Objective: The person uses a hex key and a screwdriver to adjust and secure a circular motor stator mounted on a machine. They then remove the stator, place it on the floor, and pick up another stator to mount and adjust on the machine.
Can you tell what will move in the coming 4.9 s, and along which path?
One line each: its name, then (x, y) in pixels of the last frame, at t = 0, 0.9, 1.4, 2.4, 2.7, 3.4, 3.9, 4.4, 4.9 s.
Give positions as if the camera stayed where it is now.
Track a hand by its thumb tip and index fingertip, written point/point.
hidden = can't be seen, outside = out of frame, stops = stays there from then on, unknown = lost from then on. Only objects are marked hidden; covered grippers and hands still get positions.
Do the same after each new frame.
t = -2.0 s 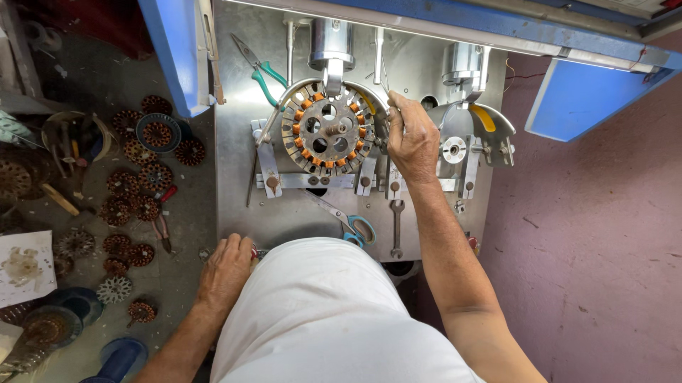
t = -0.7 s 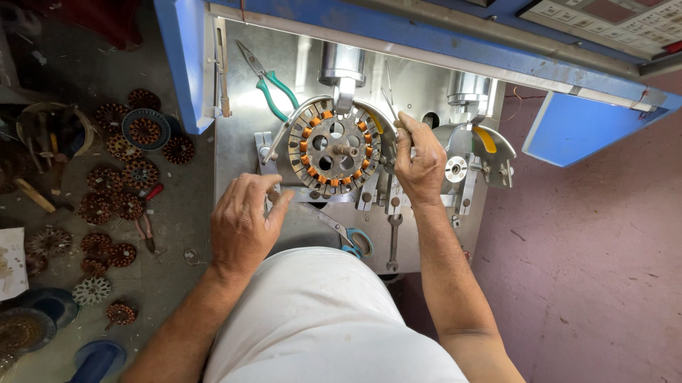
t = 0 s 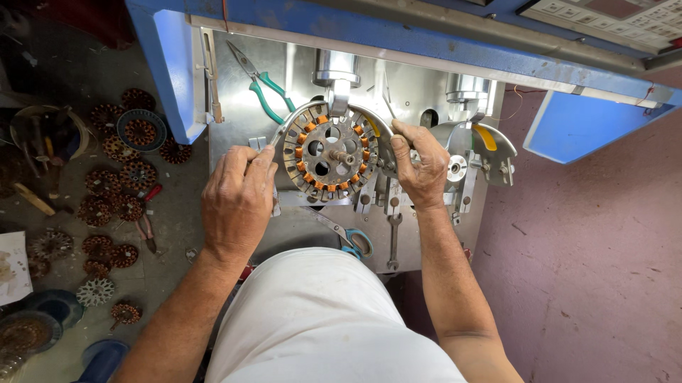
left hand: (276, 169)/(270, 148) (274, 160)/(272, 149) (271, 154)/(272, 145) stops

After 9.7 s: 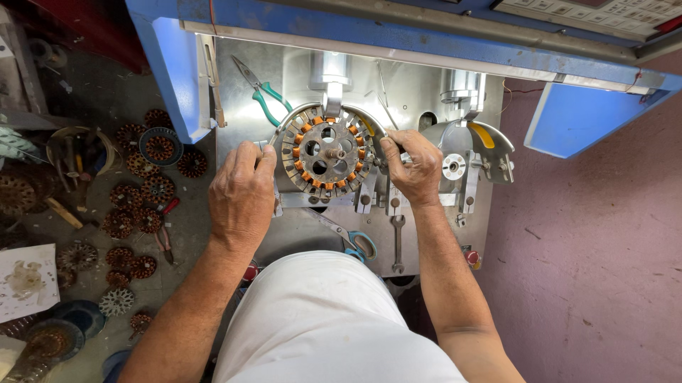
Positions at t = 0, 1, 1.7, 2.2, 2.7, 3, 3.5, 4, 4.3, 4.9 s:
left hand: (264, 162)/(268, 146) (264, 160)/(268, 145) (266, 159)/(268, 143) (263, 160)/(266, 144) (265, 160)/(267, 144) (264, 161)/(268, 145) (264, 161)/(269, 144) (266, 161)/(269, 147) (283, 187)/(273, 154) (254, 275)/(252, 261)

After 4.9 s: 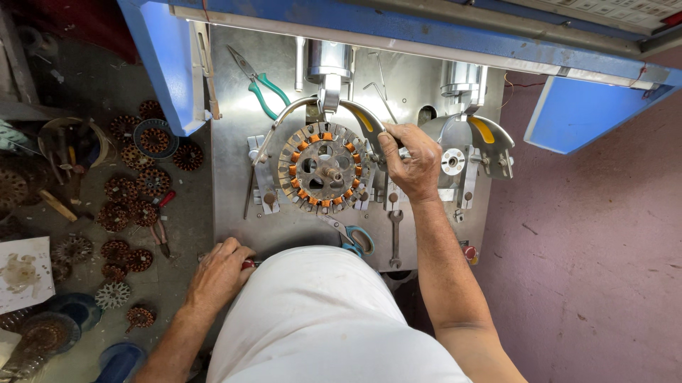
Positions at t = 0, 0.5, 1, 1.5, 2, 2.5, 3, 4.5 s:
round motor stator with copper coils: (324, 168) (324, 168) (324, 168) (324, 168) (324, 168) (322, 139) stops
left hand: (254, 270)/(252, 256) (252, 273)/(247, 252) (254, 275)/(247, 253) (254, 274)/(249, 253) (277, 247)/(264, 230) (350, 197)/(281, 136) (345, 200)/(287, 137) (300, 126)/(317, 118)
right hand: (382, 132)/(382, 127) (381, 134)/(381, 129) (381, 135)/(381, 129) (381, 135)/(381, 129) (378, 115)/(381, 97) (340, 49)/(336, 55) (338, 58)/(342, 69) (326, 111)/(331, 106)

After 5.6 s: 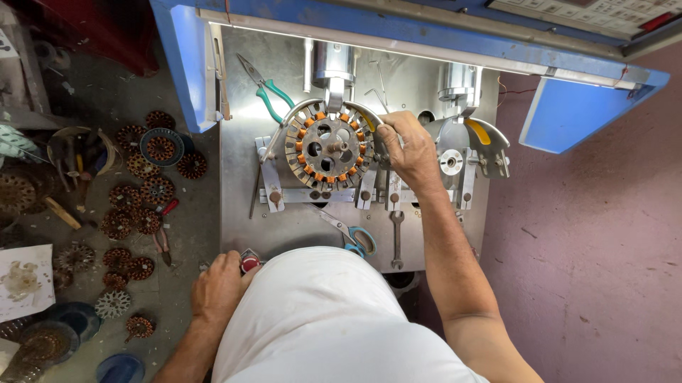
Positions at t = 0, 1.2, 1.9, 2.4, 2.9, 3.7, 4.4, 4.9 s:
left hand: (261, 269)/(236, 267) (266, 237)/(249, 229) (280, 213)/(267, 209) (285, 216)/(272, 211) stops
right hand: (380, 126)/(380, 122) (390, 124)/(391, 109) (390, 127)/(392, 112) stops

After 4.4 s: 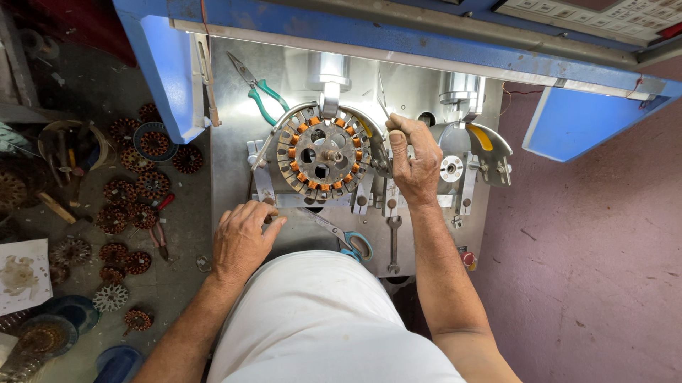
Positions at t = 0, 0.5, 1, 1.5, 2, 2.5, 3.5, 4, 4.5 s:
left hand: (283, 223)/(270, 216) (284, 223)/(272, 214) (286, 222)/(274, 215) (287, 222)/(276, 215) (288, 222)/(276, 215) (287, 221)/(275, 213) (290, 219)/(278, 211) (283, 176)/(270, 154) (281, 167)/(268, 147)

